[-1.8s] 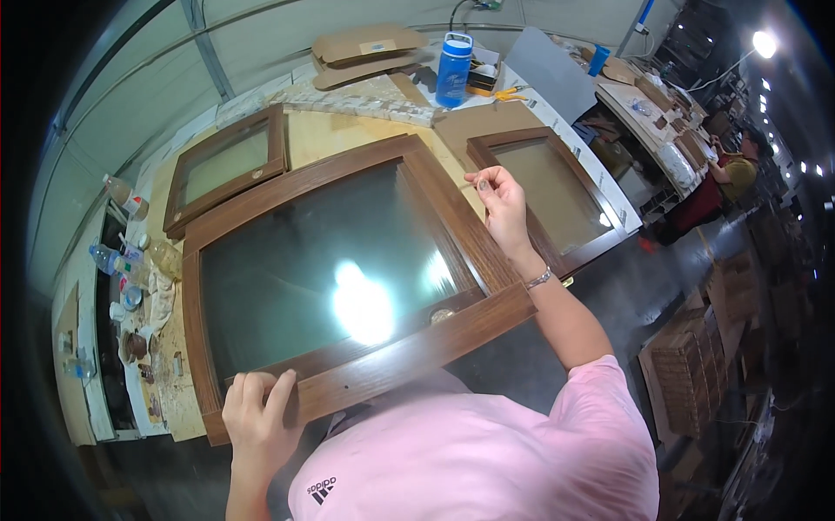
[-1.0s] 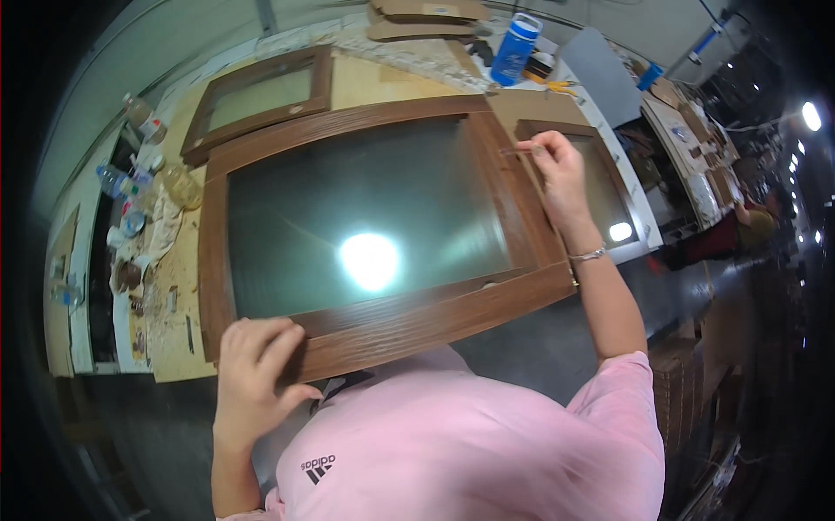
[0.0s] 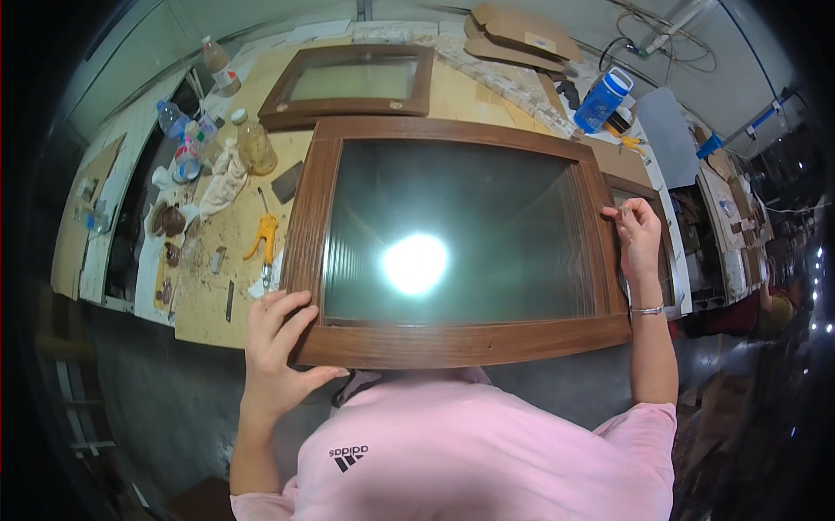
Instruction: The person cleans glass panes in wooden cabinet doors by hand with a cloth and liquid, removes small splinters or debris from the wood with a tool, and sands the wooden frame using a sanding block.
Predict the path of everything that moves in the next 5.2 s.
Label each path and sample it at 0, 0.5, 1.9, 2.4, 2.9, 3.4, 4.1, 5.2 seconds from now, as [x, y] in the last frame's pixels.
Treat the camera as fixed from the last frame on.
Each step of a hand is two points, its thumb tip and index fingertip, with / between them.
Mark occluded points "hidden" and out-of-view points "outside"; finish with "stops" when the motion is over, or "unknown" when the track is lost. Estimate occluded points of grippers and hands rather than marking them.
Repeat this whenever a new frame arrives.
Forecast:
wooden cabinet door with glass pane: [457, 234] [456, 232] hidden [440, 234] stops
small clear sticker: [596, 212] [446, 182] [363, 180] [362, 179] hidden hidden [359, 174] [358, 182]
left hand: [343, 370]/[313, 312] [315, 314]/[303, 275] unknown
right hand: [621, 205]/[621, 209] [459, 153]/[461, 158] [358, 154]/[365, 151] [361, 155]/[366, 153] [361, 152]/[359, 150] [361, 157]/[365, 154] [364, 163]/[367, 160] [360, 154]/[363, 157]

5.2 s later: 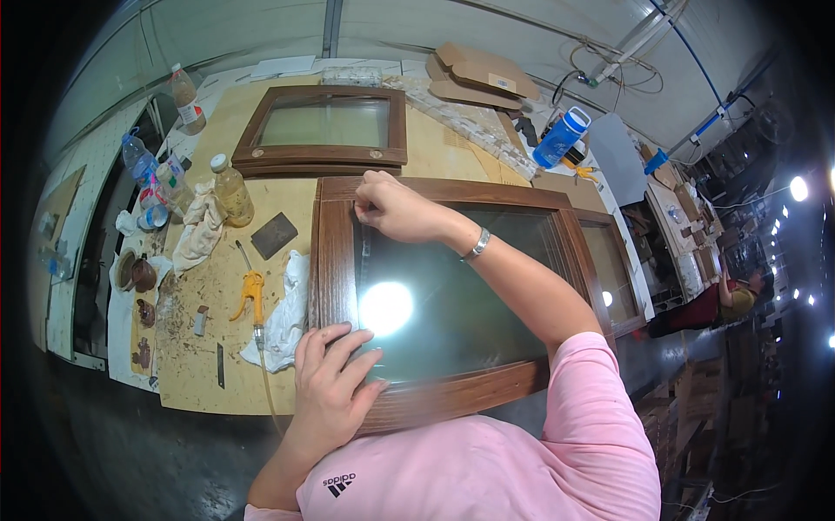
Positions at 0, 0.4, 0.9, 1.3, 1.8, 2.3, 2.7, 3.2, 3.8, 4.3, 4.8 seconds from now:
small clear sticker: [367, 244] [367, 245] [365, 240] [359, 228] [362, 236] [368, 240] [373, 244] [369, 240] stops
left hand: [377, 385]/[375, 357] [380, 386]/[377, 359] [366, 280]/[367, 257] [368, 279]/[367, 248] [362, 267]/[355, 238] [350, 266]/[351, 239] [353, 268]/[363, 241] [354, 269]/[369, 245] [353, 269]/[364, 248] [370, 277]/[369, 249] [369, 279]/[370, 249]
right hand: [367, 216]/[370, 217] [373, 216]/[374, 214] [371, 216]/[375, 213] [365, 204]/[371, 202] [369, 218]/[372, 215] [377, 218]/[384, 216] [379, 228]/[384, 225] [372, 227]/[380, 226] [370, 225]/[378, 224] [364, 216]/[367, 215] [364, 216]/[367, 214]

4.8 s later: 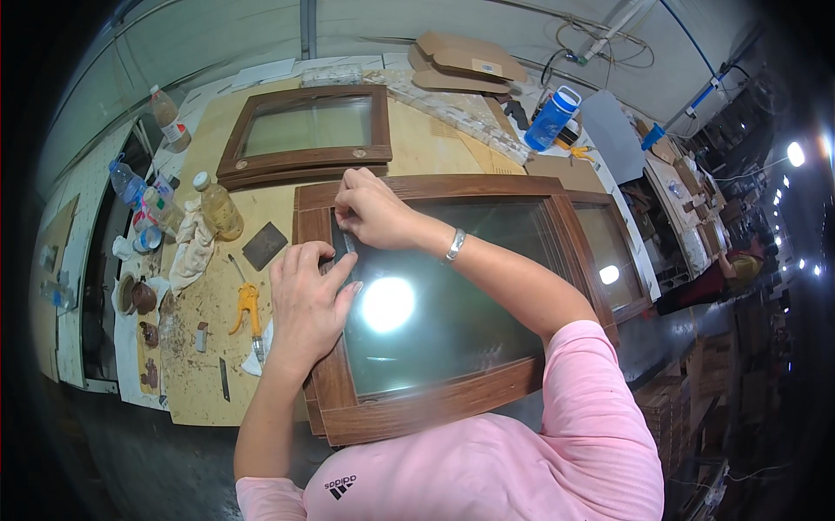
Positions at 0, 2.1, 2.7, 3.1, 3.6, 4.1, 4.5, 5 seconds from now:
yellow air blow gun: [245, 306] [245, 306] [245, 306] [245, 306] [217, 303] [229, 368] [250, 295] [408, 416]
left hand: [353, 287]/[350, 257] [315, 298]/[316, 267] [196, 334]/[199, 324] [246, 357]/[242, 352] [227, 308]/[210, 301] [237, 387]/[222, 357] [251, 305]/[233, 284] [355, 416]/[355, 385]
right hand: [345, 221]/[348, 219] [585, 297]/[595, 277] [588, 318]/[598, 287] [587, 318]/[599, 289] [587, 314]/[601, 288] [586, 309]/[600, 287] [585, 307]/[600, 285] [578, 307]/[594, 286]

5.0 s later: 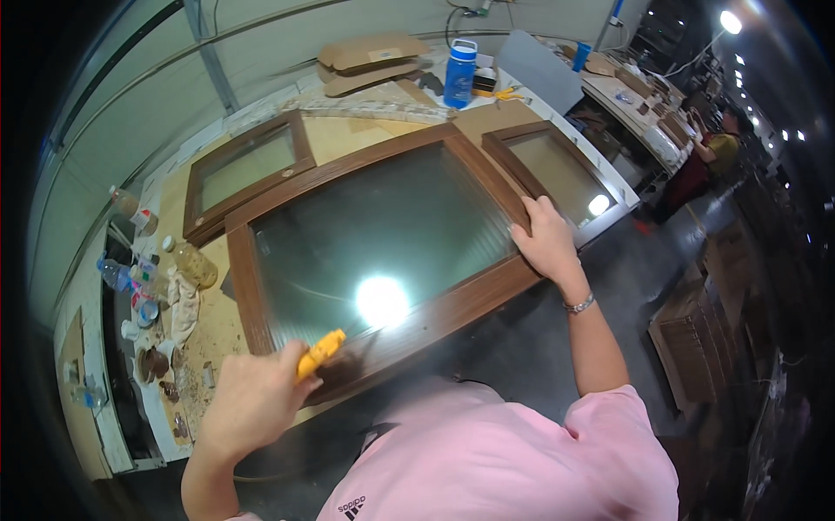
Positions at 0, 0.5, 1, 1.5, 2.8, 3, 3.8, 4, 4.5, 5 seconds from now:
wooden cabinet door with glass pane: [378, 247] [378, 247] [378, 247] [380, 270] [446, 183] [533, 153] [559, 183] stops
yellow air blow gun: [317, 356] [216, 333] [244, 342] hidden hidden hidden hidden hidden hidden hidden
left hand: [300, 378]/[291, 349] [227, 338]/[212, 333] [234, 226]/[228, 213] [250, 244]/[242, 230] [210, 161]/[200, 188] [365, 118]/[350, 140] [554, 235]/[553, 240] [564, 239]/[562, 245] [569, 241]/[562, 246] [570, 253]/[565, 257]
right hand: [515, 226]/[527, 201] [511, 227]/[526, 203] [476, 351]/[472, 357] [456, 349]/[437, 342] [537, 274]/[529, 255] [600, 190]/[591, 192] [578, 167]/[579, 172] [578, 166]/[583, 167] [578, 170]/[583, 169] [587, 178]/[594, 180]

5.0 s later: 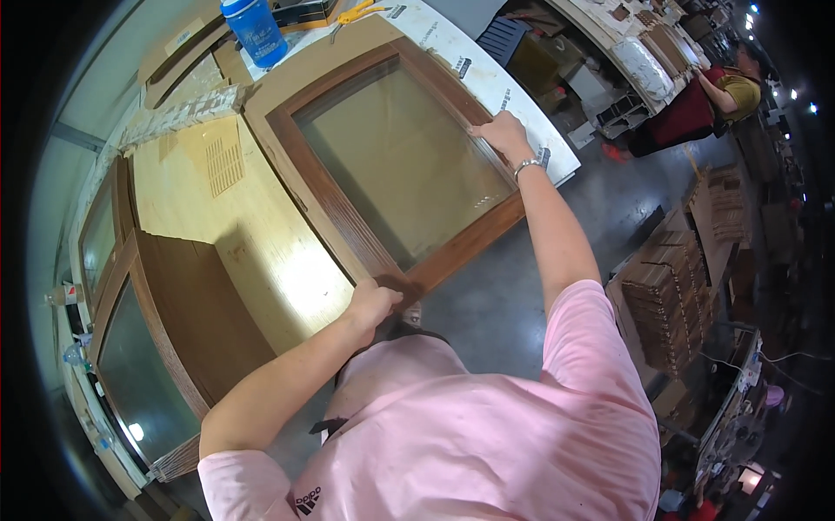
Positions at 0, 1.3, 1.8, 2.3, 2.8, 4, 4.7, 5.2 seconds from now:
wooden cabinet door with glass pane: [402, 159] [378, 164] stops
wooden cabinet door with glass pane: [144, 371] [144, 371] [144, 371] [144, 371] [144, 371] [144, 371] [179, 335] [169, 327]
yellow air blow gun: hidden hidden [156, 379] [129, 404] [156, 486] hidden [139, 434] [139, 434]
dark sanding block: hidden hidden [120, 374] [120, 374] [120, 374] [120, 374] [150, 465] [253, 469]
left hand: [399, 293]/[399, 294] [143, 478]/[144, 473] [163, 389]/[157, 387] [131, 402]/[136, 402] [156, 482]/[150, 475] [145, 365]/[134, 363] [155, 470]/[132, 451] [265, 474]/[226, 463]
right hand: [470, 132]/[492, 129] [233, 390]/[207, 374] [185, 429]/[171, 416] [182, 425]/[172, 415] [200, 449]/[180, 427] [230, 466]/[218, 464] [185, 344]/[213, 313] [172, 329]/[188, 273]

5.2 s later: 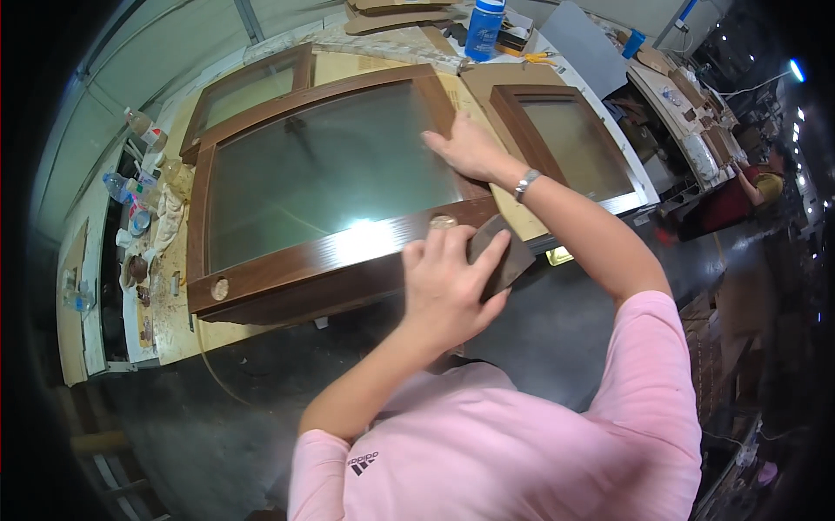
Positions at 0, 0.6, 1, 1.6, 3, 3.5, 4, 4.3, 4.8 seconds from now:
wooden cabinet door with glass pane: [326, 176] [315, 170] [330, 167] [341, 175] [341, 175] [332, 182] [316, 186] [339, 180] [341, 187]
dark sanding block: [500, 257] [504, 242] [218, 295] [205, 307] [403, 193] [479, 243] [483, 222] [231, 272] [231, 298]
left hand: [480, 288]/[483, 231] [494, 274]/[497, 216] [243, 309]/[207, 286] [223, 320]/[192, 289] [361, 215]/[393, 166] [445, 274]/[486, 227] [457, 268]/[481, 207] [254, 297]/[232, 264] [224, 315]/[194, 293]
right hand: [427, 138]/[466, 118] [426, 137]/[458, 124] [435, 133]/[468, 120] [379, 273]/[356, 231] [468, 157]/[496, 140] [445, 144]/[469, 142] [442, 141]/[451, 136] [462, 142]/[467, 137] [465, 138]/[466, 137]

